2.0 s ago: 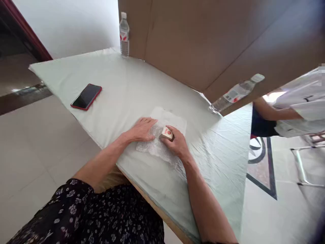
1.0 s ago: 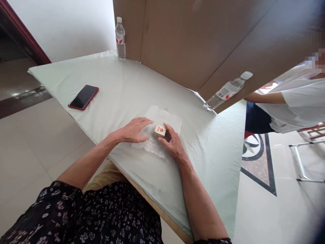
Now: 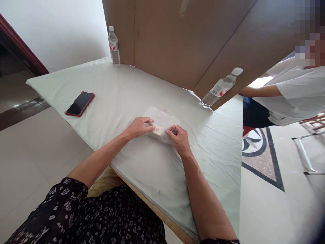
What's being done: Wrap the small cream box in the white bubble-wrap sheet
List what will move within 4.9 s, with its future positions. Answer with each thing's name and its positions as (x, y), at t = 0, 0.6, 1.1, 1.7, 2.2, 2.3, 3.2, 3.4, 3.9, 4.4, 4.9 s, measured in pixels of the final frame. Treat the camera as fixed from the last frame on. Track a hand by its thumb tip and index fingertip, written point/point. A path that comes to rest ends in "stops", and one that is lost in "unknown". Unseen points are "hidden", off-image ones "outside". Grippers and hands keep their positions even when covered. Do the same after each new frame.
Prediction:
white bubble-wrap sheet: (160, 127) (159, 128) (159, 126) (157, 127) (158, 126) (158, 126) (163, 126) (165, 129) (164, 131) (166, 130) (163, 128)
left hand: (155, 128)/(152, 128) (155, 132)/(152, 133) (154, 132)/(154, 129) (140, 129)/(138, 123) (144, 131)/(141, 130) (143, 132)/(141, 130) (149, 135)/(156, 133) (153, 134)/(156, 135) (155, 137)/(157, 138) (155, 137)/(156, 140) (156, 138)/(160, 137)
right hand: (166, 130)/(168, 132) (167, 135)/(169, 134) (156, 136)/(153, 135) (153, 137)/(152, 135) (153, 136)/(152, 135) (152, 136)/(153, 135) (158, 138)/(156, 138) (168, 136)/(166, 135) (168, 136)/(178, 129) (163, 131)/(171, 122) (161, 136)/(169, 119)

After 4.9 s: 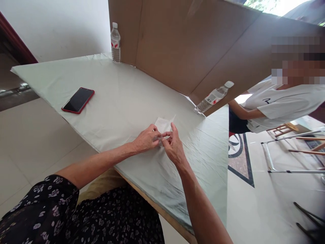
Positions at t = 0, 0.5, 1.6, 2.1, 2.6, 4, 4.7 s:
white bubble-wrap sheet: (164, 130) (162, 128) (161, 129) (164, 129) (164, 140) (159, 134) (159, 136)
left hand: (158, 140)/(161, 139) (161, 139)/(161, 127) (159, 139)/(164, 138) (159, 139)/(161, 132) (160, 138)/(159, 135) (158, 136)/(159, 123) (157, 136)/(159, 124)
right hand: (164, 138)/(171, 122) (162, 141)/(165, 123) (163, 123)/(165, 121) (164, 124)/(163, 122) (165, 141)/(161, 139) (162, 134)/(163, 127) (162, 125)/(162, 126)

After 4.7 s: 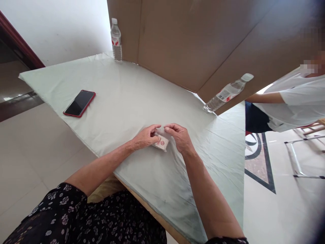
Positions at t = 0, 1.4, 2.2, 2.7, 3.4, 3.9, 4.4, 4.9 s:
left hand: (159, 139)/(162, 126) (157, 136)/(161, 135) (152, 130)/(155, 129) (148, 125)/(151, 124) (149, 126)/(152, 125) (155, 138)/(160, 124) stops
right hand: (164, 128)/(165, 128) (158, 143)/(160, 134) (158, 143)/(160, 131) (158, 142)/(160, 131) (158, 142)/(160, 131) (158, 142)/(161, 130) (159, 143)/(164, 131) (160, 142)/(164, 130)

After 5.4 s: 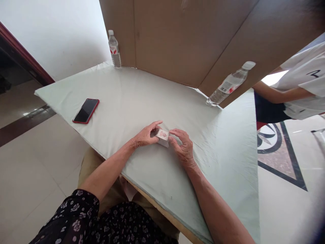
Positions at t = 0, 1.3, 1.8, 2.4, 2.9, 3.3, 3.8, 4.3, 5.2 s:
small cream box with red logo: (162, 136) (155, 142) (158, 139) (158, 136) (158, 136) (158, 136) (169, 132) (182, 134) (205, 137)
white bubble-wrap sheet: (162, 135) (161, 132) (161, 134) (164, 128) (161, 128) (160, 133) (158, 136) stops
left hand: (157, 140)/(164, 122) (160, 133)/(160, 128) (157, 128)/(162, 124) (154, 129)/(152, 127) (147, 122)/(147, 116) (150, 124)/(154, 126) (155, 146)/(157, 126) (157, 147)/(158, 126) (152, 149)/(153, 126)
right hand: (170, 137)/(168, 132) (173, 105)/(171, 108) (162, 128)/(166, 131) (174, 124)/(173, 128) (179, 122)/(180, 119) (161, 157)/(157, 153) (167, 136)/(169, 126) (185, 140)/(189, 128) (167, 142)/(169, 130)

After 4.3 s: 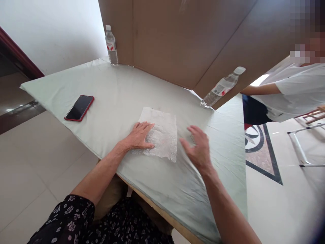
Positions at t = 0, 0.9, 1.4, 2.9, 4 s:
small cream box with red logo: (178, 133) (200, 137) (195, 133) (156, 133) (156, 133)
left hand: (153, 146)/(155, 125) (148, 148)/(150, 125) (149, 141)/(150, 123) (149, 139)/(155, 121) (150, 136)/(156, 124)
right hand: (181, 138)/(186, 127) (164, 141)/(166, 129) (188, 134)/(195, 130) (158, 139)/(157, 128) (159, 139)/(157, 128)

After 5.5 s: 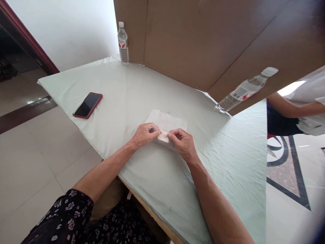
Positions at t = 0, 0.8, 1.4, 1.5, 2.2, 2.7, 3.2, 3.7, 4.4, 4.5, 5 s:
white bubble-wrap sheet: (166, 129) (167, 132) (167, 130) (167, 130) (167, 131) (171, 130) stops
left hand: (160, 132)/(156, 134) (160, 133)/(155, 136) (149, 132)/(150, 125) (147, 131)/(147, 124) (149, 134)/(149, 133) (155, 134)/(154, 132) (160, 141)/(165, 140) (162, 140)/(166, 139) (162, 141)/(165, 143) (162, 141)/(166, 144) (162, 141)/(169, 140)
right hand: (168, 134)/(170, 137) (175, 133)/(175, 133) (160, 141)/(158, 138) (159, 141)/(158, 139) (159, 140)/(158, 139) (159, 140)/(158, 132) (168, 144)/(164, 132) (170, 141)/(165, 135) (176, 142)/(186, 131) (175, 141)/(186, 129) (170, 136)/(180, 125)

